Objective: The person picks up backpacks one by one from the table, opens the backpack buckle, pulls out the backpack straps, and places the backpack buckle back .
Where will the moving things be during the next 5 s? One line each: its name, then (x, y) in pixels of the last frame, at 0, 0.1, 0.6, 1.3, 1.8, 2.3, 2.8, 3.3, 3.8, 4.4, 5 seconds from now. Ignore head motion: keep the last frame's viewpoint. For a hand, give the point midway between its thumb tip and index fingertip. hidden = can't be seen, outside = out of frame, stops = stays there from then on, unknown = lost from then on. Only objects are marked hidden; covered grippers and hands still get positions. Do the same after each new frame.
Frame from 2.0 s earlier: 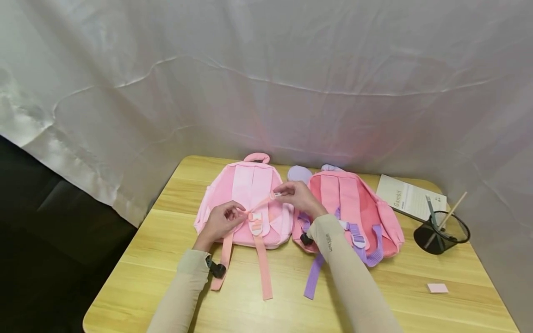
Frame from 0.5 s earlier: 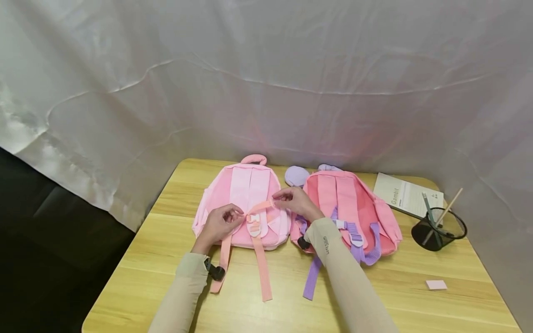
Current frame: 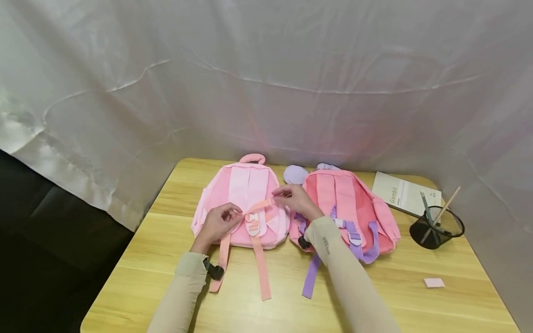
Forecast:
left hand: (244, 216) (244, 215) (263, 208) (335, 222) stops
right hand: (276, 197) (277, 196) (319, 195) (340, 221) (337, 220) (336, 221) (336, 223) (336, 223) (337, 223) (337, 225) (340, 227)

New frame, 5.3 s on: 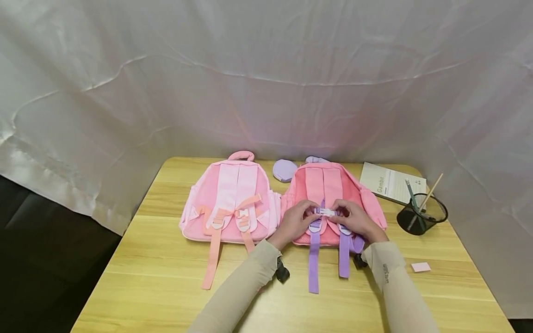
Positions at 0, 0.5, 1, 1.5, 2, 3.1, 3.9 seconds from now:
right hand: (331, 216) (331, 212) (335, 213) (340, 213) (328, 205) (321, 200) (320, 207)

